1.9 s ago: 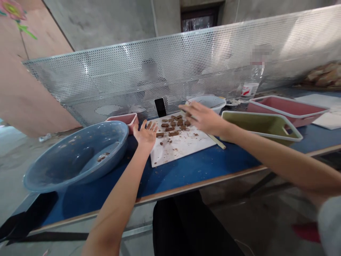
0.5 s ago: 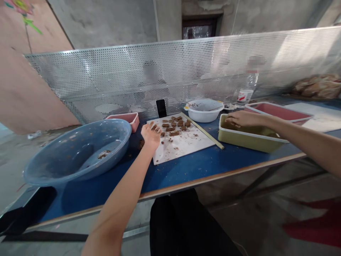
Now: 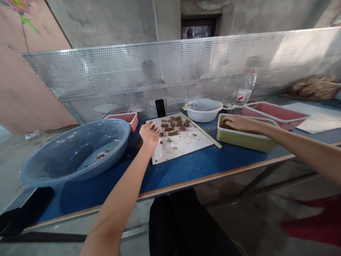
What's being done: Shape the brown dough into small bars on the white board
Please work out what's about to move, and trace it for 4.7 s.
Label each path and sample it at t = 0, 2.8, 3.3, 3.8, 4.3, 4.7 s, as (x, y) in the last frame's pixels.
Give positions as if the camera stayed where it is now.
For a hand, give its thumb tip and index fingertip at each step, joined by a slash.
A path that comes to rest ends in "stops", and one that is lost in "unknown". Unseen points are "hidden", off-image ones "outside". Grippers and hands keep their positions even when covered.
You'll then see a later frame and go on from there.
right hand: (224, 122)/(223, 124) (143, 137)/(138, 115) unknown

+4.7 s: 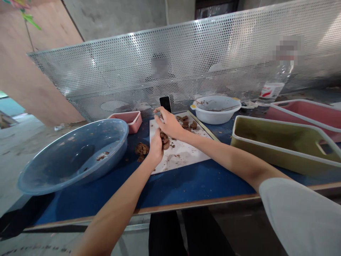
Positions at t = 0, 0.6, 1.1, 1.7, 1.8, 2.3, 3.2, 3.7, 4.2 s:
small handful of brown dough: (165, 140) (144, 126) (143, 126) (146, 134) (147, 134) hidden hidden hidden hidden
left hand: (161, 124)/(160, 136) (141, 114)/(142, 121) (144, 121)/(145, 123) (148, 129)/(149, 129) (149, 129)/(149, 130) (151, 131)/(150, 133) (146, 131)/(147, 132) stops
right hand: (154, 117)/(154, 113) (153, 118)/(153, 110) (144, 151)/(147, 146) (146, 154)/(144, 146) (146, 153)/(144, 146) (146, 153)/(144, 150) (141, 157)/(145, 153) (143, 153)/(141, 149) (141, 156)/(141, 153)

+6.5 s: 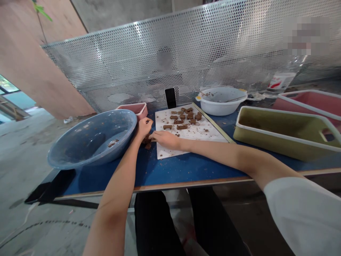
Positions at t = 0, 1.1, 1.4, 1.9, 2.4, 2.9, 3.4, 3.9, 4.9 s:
small handful of brown dough: hidden (148, 122) (149, 122) (150, 122) (164, 125) (174, 133) (175, 133) (173, 136) (173, 136)
left hand: (151, 122)/(153, 123) (152, 122)/(153, 124) (152, 122)/(154, 124) (153, 122)/(155, 123) (170, 125)/(171, 128) (176, 135)/(176, 138) stops
right hand: (152, 140)/(149, 140) (185, 141)/(181, 139) (185, 141)/(183, 141) (184, 141)/(183, 143) (184, 141)/(182, 143) (184, 143)/(182, 145) (185, 146)/(185, 149) (182, 142)/(180, 144) (184, 144)/(183, 146)

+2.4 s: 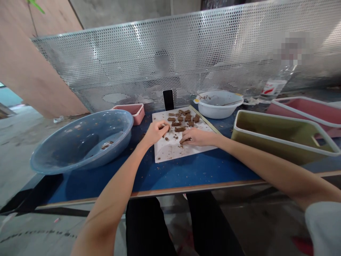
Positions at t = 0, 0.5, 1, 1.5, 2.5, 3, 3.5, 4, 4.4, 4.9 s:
small handful of brown dough: (162, 127) (172, 135) (172, 135) (171, 138) stops
small brown dough bar: (185, 141) (184, 143) (186, 144) (182, 141) (186, 141) (186, 150) (188, 147) (189, 144) (191, 142) (190, 145)
left hand: (168, 127)/(168, 130) (174, 138)/(174, 140) stops
right hand: (182, 144)/(180, 146) (182, 145)/(180, 148) (183, 149)/(183, 152) (180, 144)/(177, 146) (182, 147)/(181, 149) (183, 157)/(182, 160) (185, 151)/(186, 155) (185, 150)/(187, 154) (187, 146)/(189, 149) (188, 151)/(190, 153)

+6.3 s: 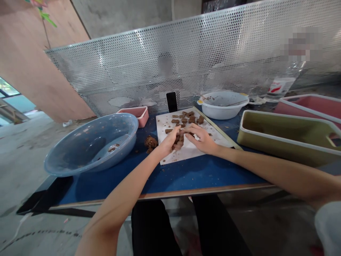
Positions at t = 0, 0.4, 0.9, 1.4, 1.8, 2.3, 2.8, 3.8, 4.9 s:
small handful of brown dough: (178, 141) (176, 141) (164, 133) (174, 133) (173, 134) (170, 129) hidden hidden hidden
left hand: (182, 125)/(179, 138) (185, 126)/(181, 127) (164, 113)/(165, 124) (180, 126)/(179, 127) (175, 123)/(176, 129) (175, 124)/(173, 131) (173, 125)/(172, 122) (179, 127)/(169, 116) (164, 117)/(167, 115)
right hand: (186, 135)/(180, 134) (188, 134)/(182, 129) (187, 138)/(180, 132) (185, 143)/(177, 135) (185, 143)/(177, 136) (185, 142)/(177, 135) (185, 141)/(177, 134) (184, 142)/(177, 136) (190, 132)/(183, 124)

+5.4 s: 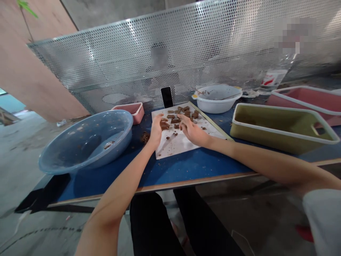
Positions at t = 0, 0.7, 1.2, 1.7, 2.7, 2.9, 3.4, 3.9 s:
large lump of brown dough: (145, 137) (148, 140) (151, 130) (163, 128) (174, 131) (174, 131) (174, 132) (159, 127)
left hand: (160, 117)/(164, 115) (149, 130)/(146, 133) (147, 120)/(147, 120) (156, 115)/(163, 120) (171, 119)/(178, 130) (168, 119)/(178, 129) (168, 118)/(177, 129) (152, 116)/(162, 124)
right hand: (182, 127)/(176, 115) (180, 132)/(172, 121) (178, 133)/(170, 127) (173, 139)/(177, 135) (171, 137)/(184, 140) (173, 137)/(186, 139) (174, 137)/(184, 141) (176, 137)/(174, 136)

